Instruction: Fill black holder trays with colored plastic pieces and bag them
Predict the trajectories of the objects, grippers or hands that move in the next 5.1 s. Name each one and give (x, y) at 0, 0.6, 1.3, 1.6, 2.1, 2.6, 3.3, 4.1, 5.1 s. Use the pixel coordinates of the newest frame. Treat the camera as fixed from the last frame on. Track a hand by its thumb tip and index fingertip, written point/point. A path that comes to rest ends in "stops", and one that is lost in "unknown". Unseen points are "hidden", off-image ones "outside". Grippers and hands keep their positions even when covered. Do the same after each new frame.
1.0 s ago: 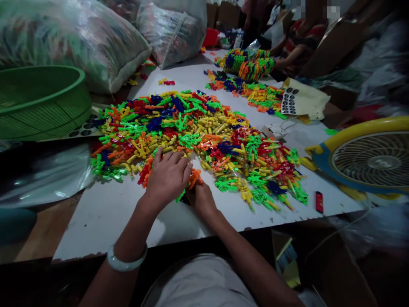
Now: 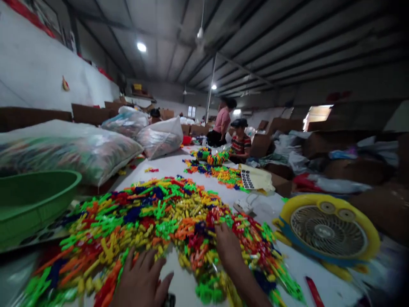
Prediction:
black holder tray with colored pieces: hidden outside (163, 302) (164, 297) (165, 295) (141, 295) (163, 295) (160, 306) outside
orange plastic piece: hidden hidden hidden (191, 223) (194, 250) (167, 282) hidden hidden hidden
right hand: (225, 236)/(217, 231) (161, 294)/(161, 289) (179, 266)/(173, 262) (204, 219)/(202, 220) (181, 270)/(180, 271) (165, 303)/(159, 293) (179, 276)/(178, 280) (203, 230)/(202, 231) (167, 284)/(167, 280)

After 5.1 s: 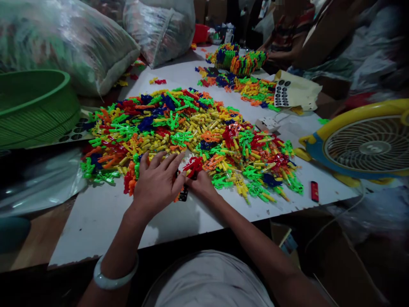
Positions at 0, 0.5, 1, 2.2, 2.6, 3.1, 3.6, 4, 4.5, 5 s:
black holder tray with colored pieces: (179, 192) (181, 196) (181, 189) (168, 183) (165, 183) (163, 183) (161, 175) (155, 182) (155, 184) (151, 186)
red plastic piece: (194, 165) (189, 165) (182, 166) hidden hidden hidden hidden hidden hidden hidden
orange plastic piece: hidden hidden hidden (201, 178) (197, 180) (194, 184) (182, 188) (177, 196) hidden hidden
yellow plastic piece: hidden hidden hidden hidden hidden hidden hidden (197, 181) (199, 172) hidden
left hand: (185, 173)/(186, 153) (184, 173)/(184, 152) (184, 171)/(186, 159) (190, 166)/(188, 155) (190, 168)/(188, 155) (192, 169)/(189, 154) (191, 172)/(187, 158) (185, 172)/(185, 166) (188, 176)/(186, 163) (190, 175)/(185, 163)
right hand: (184, 179)/(183, 177) (184, 178)/(182, 175) (215, 160)/(208, 158) (188, 187)/(187, 185) (185, 188)/(183, 183) (183, 190)/(181, 187) (205, 170)/(200, 170) (207, 183)/(207, 184) (204, 184)/(201, 175) (181, 190)/(176, 185)

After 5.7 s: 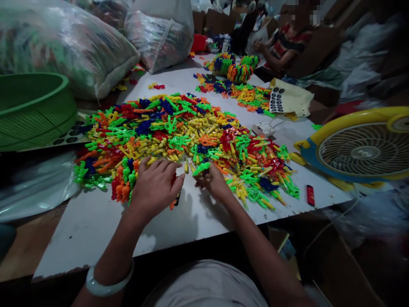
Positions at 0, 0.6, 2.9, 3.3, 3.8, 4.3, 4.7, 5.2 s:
black holder tray with colored pieces: (147, 188) (159, 193) (175, 183) stops
round sticker: hidden hidden hidden (49, 144) (58, 141) (59, 140) (61, 138) (110, 131)
green plastic piece: (202, 169) (187, 181) hidden hidden hidden hidden hidden hidden
left hand: (182, 175)/(181, 167) (181, 176)/(182, 159) (52, 141)/(59, 143) (63, 146)/(73, 148) stops
right hand: (195, 176)/(200, 172) (180, 186)/(176, 182) unknown

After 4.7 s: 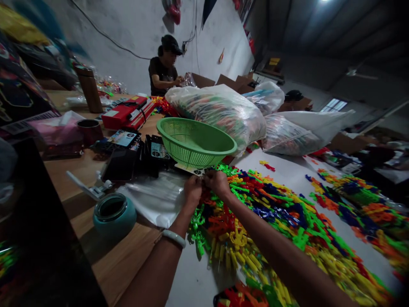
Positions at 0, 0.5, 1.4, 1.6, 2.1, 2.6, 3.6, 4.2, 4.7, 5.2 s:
black holder tray with colored pieces: (242, 298) (242, 298) outside outside outside outside stops
clear plastic bag: (157, 198) (157, 198) (157, 198) (157, 198) (157, 198) (166, 192) (224, 274) (266, 303) (257, 306) (247, 261)
round sticker: (204, 172) (288, 236) hidden hidden hidden hidden hidden hidden hidden hidden
right hand: (206, 177)/(204, 178) (306, 241)/(294, 240) outside outside outside outside outside outside outside (304, 297)/(284, 272)

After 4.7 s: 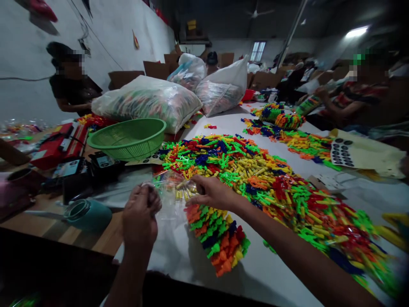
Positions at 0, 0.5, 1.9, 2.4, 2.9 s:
black holder tray with colored pieces: (216, 235) (216, 235) (215, 232) (217, 236) (227, 267)
clear plastic bag: (169, 198) (181, 189) (186, 196) (191, 199) (200, 206)
left hand: (153, 185)/(152, 192) (186, 201)/(188, 204) (194, 213)/(194, 207) unknown
right hand: (186, 196)/(189, 191) (212, 185)/(205, 182) (216, 198)/(216, 196) (217, 206)/(212, 204) (220, 217)/(222, 221)

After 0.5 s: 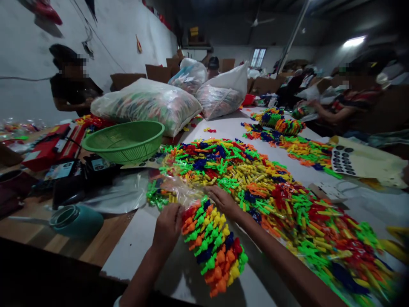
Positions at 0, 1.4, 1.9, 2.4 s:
black holder tray with colored pieces: (213, 243) (212, 242) (213, 247) (223, 283)
clear plastic bag: (178, 194) (183, 202) (188, 205) (196, 214)
left hand: (182, 208)/(183, 211) (190, 220)/(191, 214) unknown
right hand: (209, 192)/(202, 188) (213, 205)/(213, 203) (214, 215)/(209, 212) (217, 226)/(219, 231)

